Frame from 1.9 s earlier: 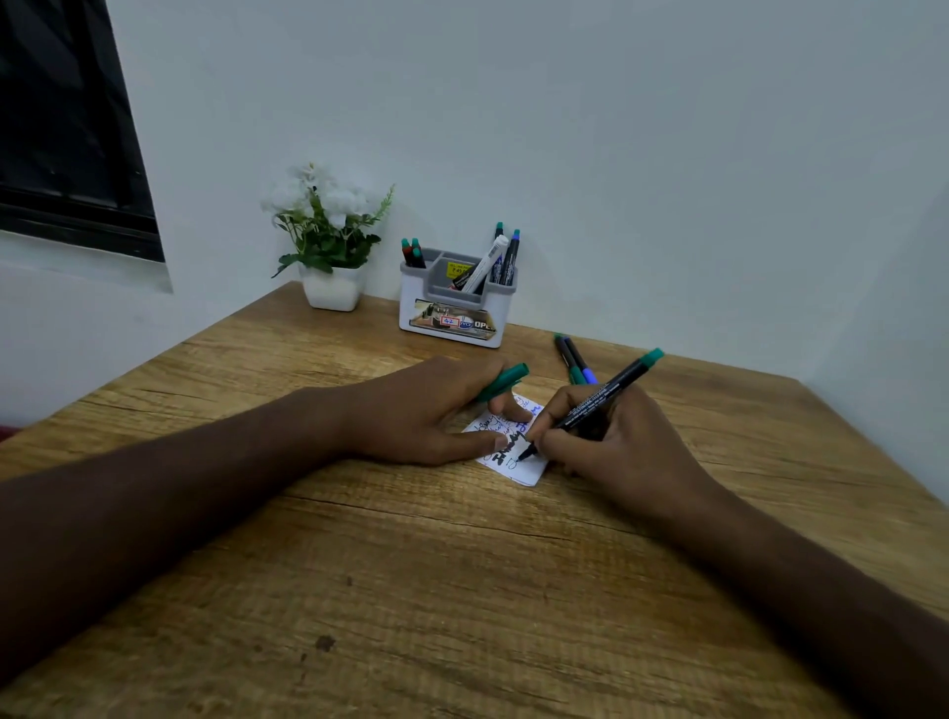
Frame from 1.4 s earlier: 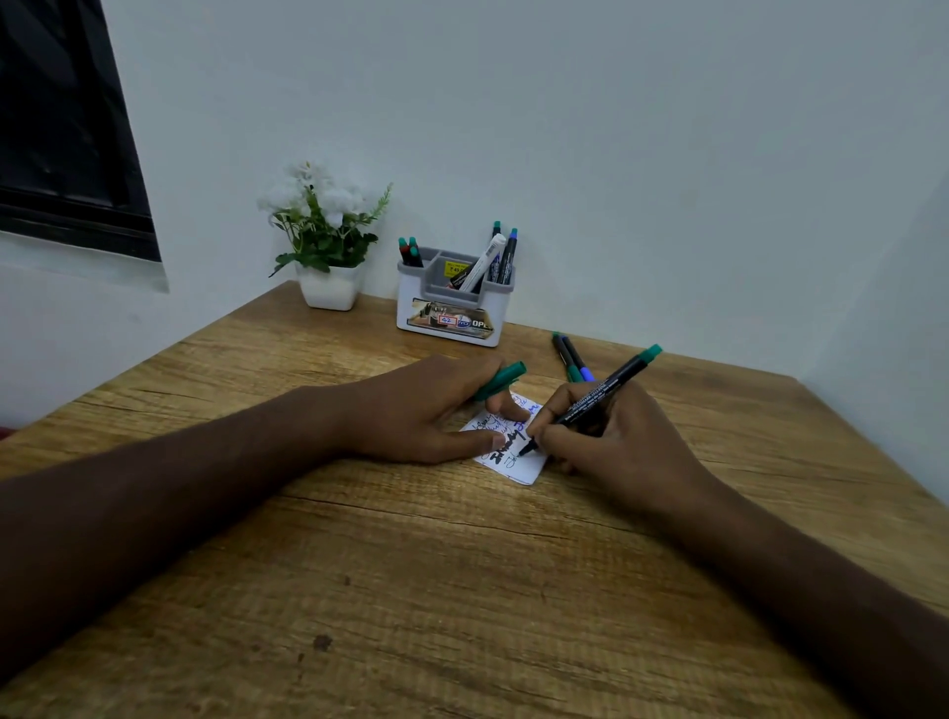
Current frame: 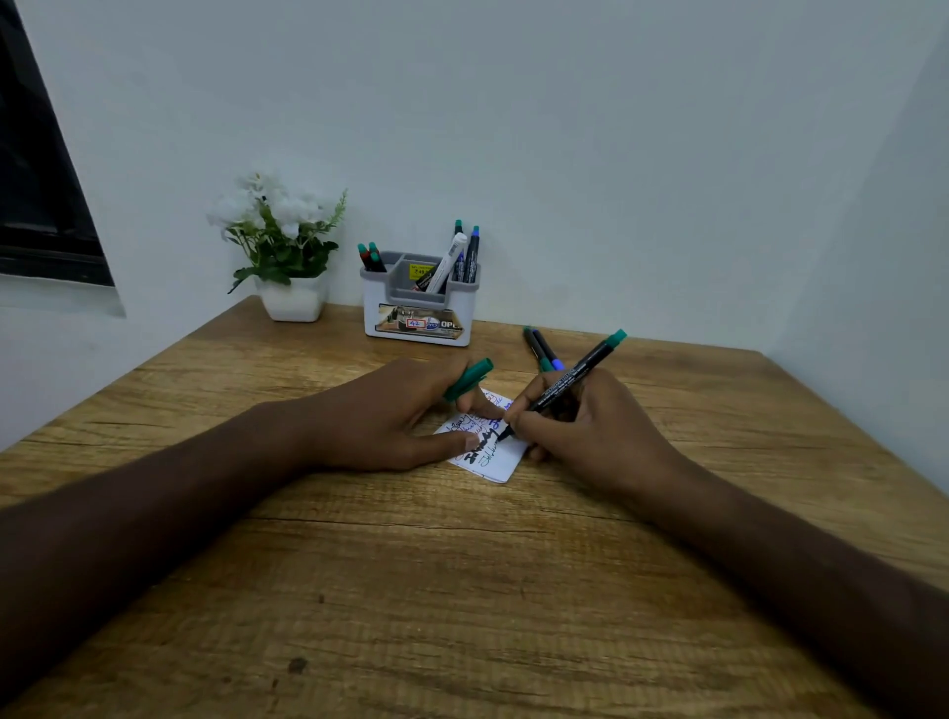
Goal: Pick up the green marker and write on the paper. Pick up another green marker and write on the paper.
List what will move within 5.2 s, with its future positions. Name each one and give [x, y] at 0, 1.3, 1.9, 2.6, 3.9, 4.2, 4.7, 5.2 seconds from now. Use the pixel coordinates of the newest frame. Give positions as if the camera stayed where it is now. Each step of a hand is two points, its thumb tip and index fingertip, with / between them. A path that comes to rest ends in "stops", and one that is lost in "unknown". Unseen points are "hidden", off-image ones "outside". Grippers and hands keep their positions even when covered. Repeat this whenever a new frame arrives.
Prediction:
black marker with green end: [564, 384] [590, 359] [555, 378] [531, 337] [422, 232] [407, 233] stops
black marker with green end: [538, 354] [538, 354] [538, 354] [538, 354] [538, 354] [538, 354] [538, 354] [555, 378]
green marker cap: [469, 379] [481, 384] [485, 391] [476, 367] hidden hidden hidden hidden
green marker cap: [546, 366] [546, 366] [546, 366] [546, 366] [546, 366] [546, 366] [546, 366] [525, 381]
left hand: [481, 440]/[477, 411] [483, 396]/[469, 419] [485, 401]/[470, 423] [473, 370]/[474, 406] [413, 207]/[397, 225] [464, 332]/[471, 323] [479, 421]/[490, 414] [480, 424]/[504, 420]
right hand: [514, 414]/[513, 419] [550, 364]/[540, 367] [544, 352]/[503, 372] [502, 392]/[500, 423] [500, 450]/[482, 427] [501, 453]/[486, 430] [541, 409]/[541, 371] [568, 407]/[562, 399]

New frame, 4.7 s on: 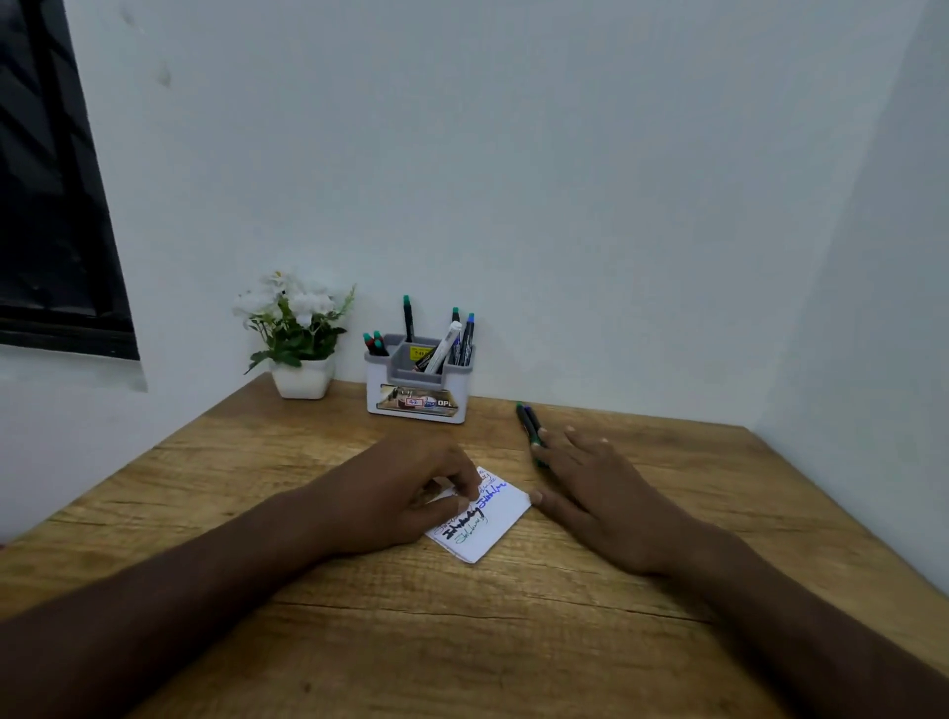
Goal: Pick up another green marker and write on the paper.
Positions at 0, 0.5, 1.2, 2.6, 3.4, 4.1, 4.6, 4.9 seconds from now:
black marker with green end: [531, 433] [543, 458] [537, 448] [579, 445] [557, 467] [562, 463] stops
green marker cap: [538, 452] [516, 465] [480, 486] [466, 462] stops
left hand: [468, 502]/[478, 495] [469, 505]/[492, 502] [505, 497]/[486, 501] [478, 528]/[469, 496] [480, 551]/[464, 495] stops
right hand: [526, 491]/[531, 451] [554, 488]/[548, 480] [493, 469]/[493, 472] [536, 468]/[524, 463] [514, 489]/[515, 495] [519, 480]/[521, 497] [524, 487]/[520, 496] [528, 480]/[524, 490]

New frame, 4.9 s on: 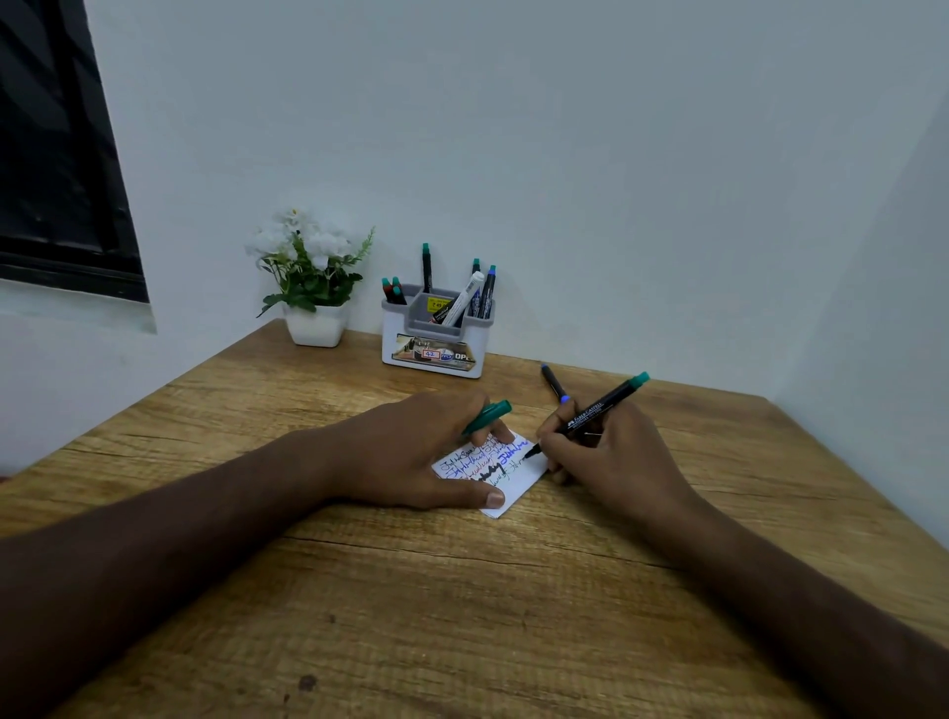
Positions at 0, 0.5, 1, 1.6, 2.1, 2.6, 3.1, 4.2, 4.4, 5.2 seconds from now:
black marker with green end: [590, 414] [589, 413] [594, 408] [579, 416] [552, 429] [551, 427] [554, 422] [564, 413] [565, 411] [574, 400]
left hand: [508, 497]/[505, 452] [510, 496]/[503, 448] [506, 495]/[499, 441] [487, 470]/[489, 441] [487, 471]/[500, 422] [489, 471]/[499, 423] [491, 472]/[500, 425] [493, 476]/[497, 443] stops
right hand: [550, 434]/[546, 443] [548, 431]/[547, 439] [556, 424]/[554, 438] [529, 448]/[521, 441] [506, 463]/[506, 474] [501, 461]/[501, 473] [505, 457]/[505, 467] [517, 447]/[519, 457] [519, 445]/[520, 452] [527, 435]/[529, 445]

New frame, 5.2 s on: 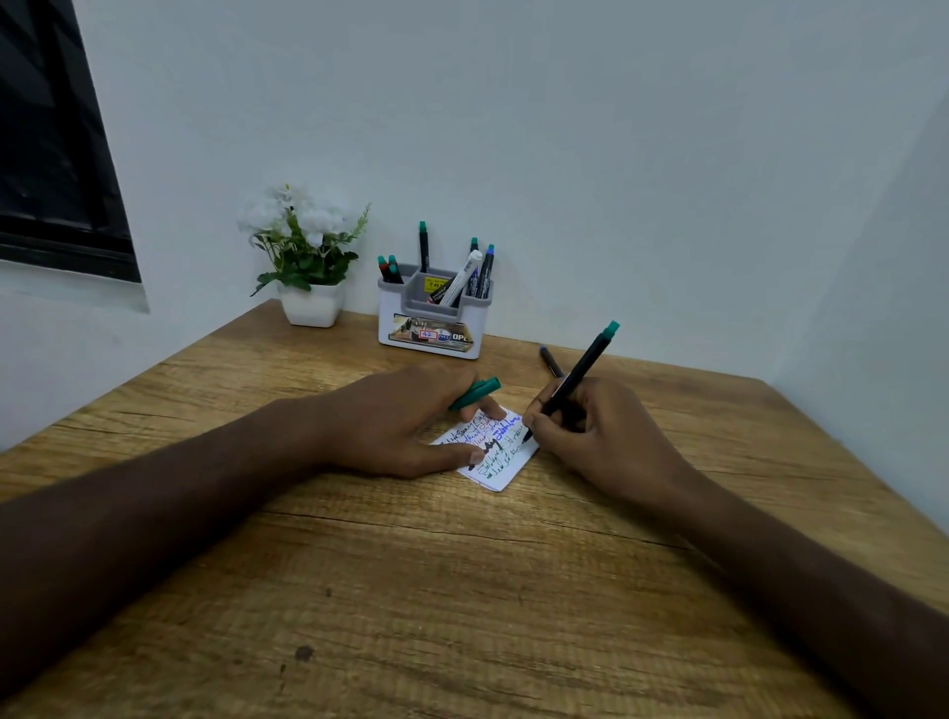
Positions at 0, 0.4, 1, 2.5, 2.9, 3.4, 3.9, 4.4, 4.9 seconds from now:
black marker with green end: [572, 379] [574, 380] [574, 375] [577, 401] [561, 392] [528, 326] [397, 133] [408, 190] [402, 226]
green marker cap: [476, 393] [476, 393] [477, 393] [491, 408] [494, 399] [480, 357] [387, 180] hidden hidden
left hand: [491, 455]/[488, 422] [495, 455]/[510, 423] [494, 453]/[513, 418] [487, 414]/[475, 425] [496, 406]/[497, 414] [477, 362]/[488, 392] [397, 173]/[403, 196] [404, 231]/[393, 245] [414, 212]/[385, 243]
right hand: [525, 414]/[527, 425] [528, 413]/[530, 425] [534, 412]/[536, 425] [529, 397]/[519, 396] [512, 395]/[506, 382] [511, 446]/[519, 414] [520, 452]/[512, 442] stops

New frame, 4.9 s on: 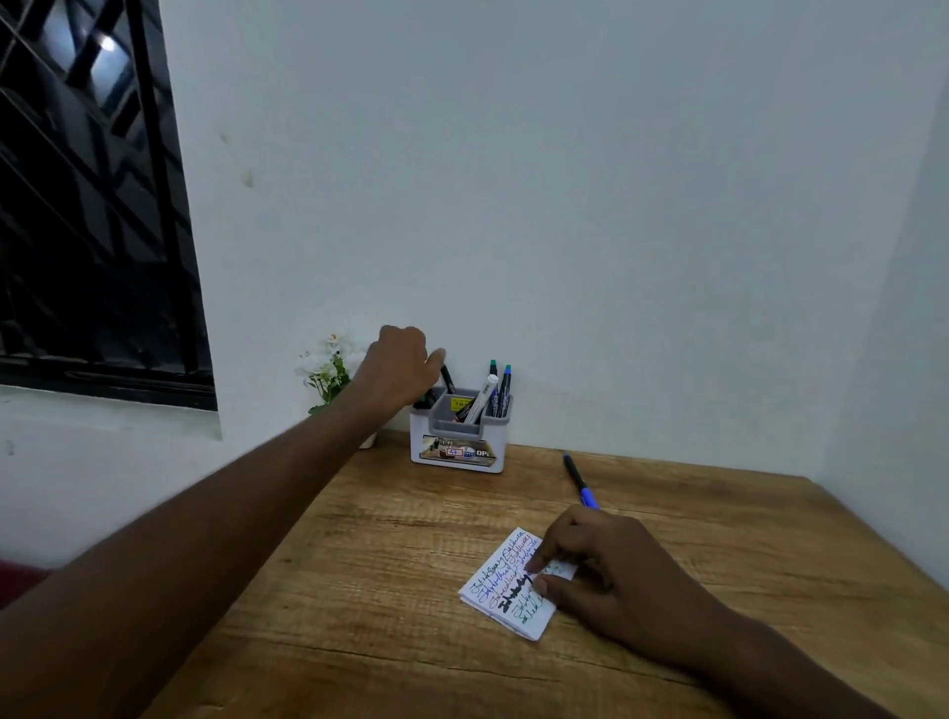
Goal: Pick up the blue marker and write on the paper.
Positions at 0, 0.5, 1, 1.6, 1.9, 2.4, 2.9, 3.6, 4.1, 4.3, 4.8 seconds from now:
black marker with green end: [426, 359] [421, 394] stops
black marker with blue end: [581, 485] [578, 486] [602, 513] [583, 515] [576, 521] [620, 483] [576, 543] [574, 546] [573, 540] [578, 538] [582, 532]
small white paper with writing: [516, 584] [524, 583] [517, 584] [496, 581] stops
blue marker cap: [589, 500] [583, 499] [622, 535] [515, 530] [513, 536] [486, 527] stops
left hand: [436, 347]/[412, 375] [522, 568]/[541, 549] [502, 564]/[546, 539] [518, 534]/[523, 529] [515, 535]/[519, 538] [501, 576]/[513, 554] [492, 589]/[506, 548] [491, 593]/[505, 554] [492, 592]/[505, 550] [492, 594]/[499, 550] [510, 605]/[521, 560]
right hand: [535, 578]/[529, 568] [587, 522]/[591, 534] [611, 530]/[612, 521] [536, 511]/[518, 509] [536, 525]/[514, 519] [599, 463]/[572, 503] [519, 576]/[522, 583] [517, 586]/[517, 592] [521, 575]/[521, 581] [526, 575]/[526, 581] [532, 567]/[533, 577]

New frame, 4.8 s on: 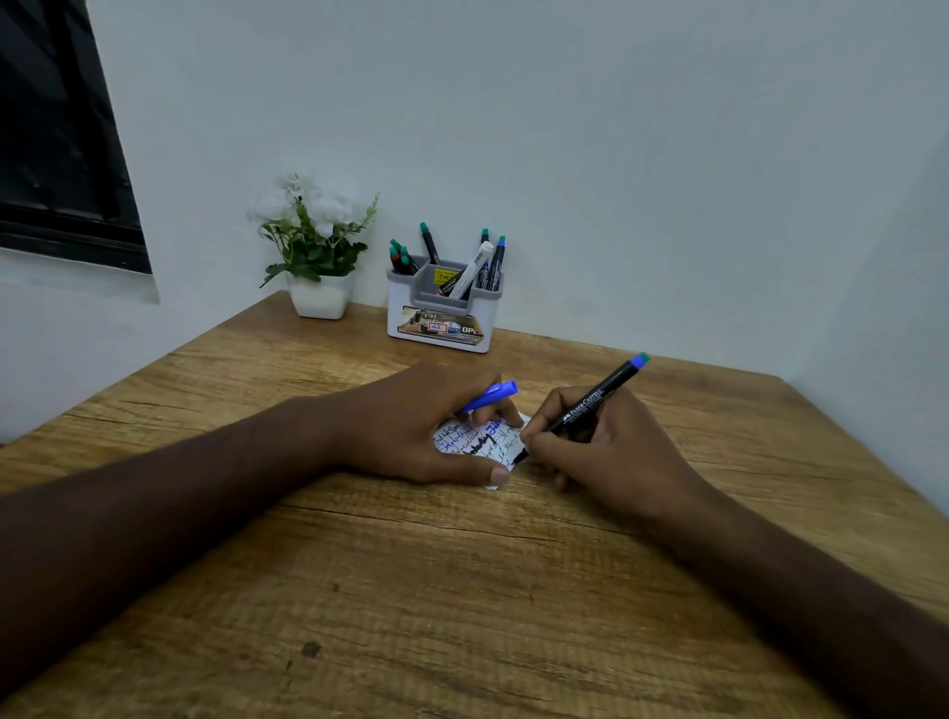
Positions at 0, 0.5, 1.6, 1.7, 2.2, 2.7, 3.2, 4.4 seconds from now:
black marker with blue end: [583, 406] [585, 403] [597, 396] [595, 397] [602, 392] [625, 374] [611, 372] [563, 194]
small white paper with writing: [486, 446] [488, 446] [489, 445] [489, 445] [490, 445] [490, 441] [493, 446] [498, 430]
blue marker cap: [491, 396] [496, 394] [495, 394] [495, 394] [495, 395] [495, 396] [503, 397] [525, 245]
left hand: [507, 471]/[520, 428] [510, 481]/[501, 418] [514, 481]/[508, 423] [515, 484]/[523, 429] [514, 482]/[522, 424] [508, 476]/[519, 421] [506, 406]/[500, 430] [494, 442]/[530, 415]
right hand: [531, 437]/[532, 445] [533, 432]/[534, 439] [548, 422]/[546, 431] [545, 424]/[546, 433] [554, 413]/[551, 423] [571, 394]/[575, 388] [570, 377]/[564, 381] [549, 205]/[550, 219]

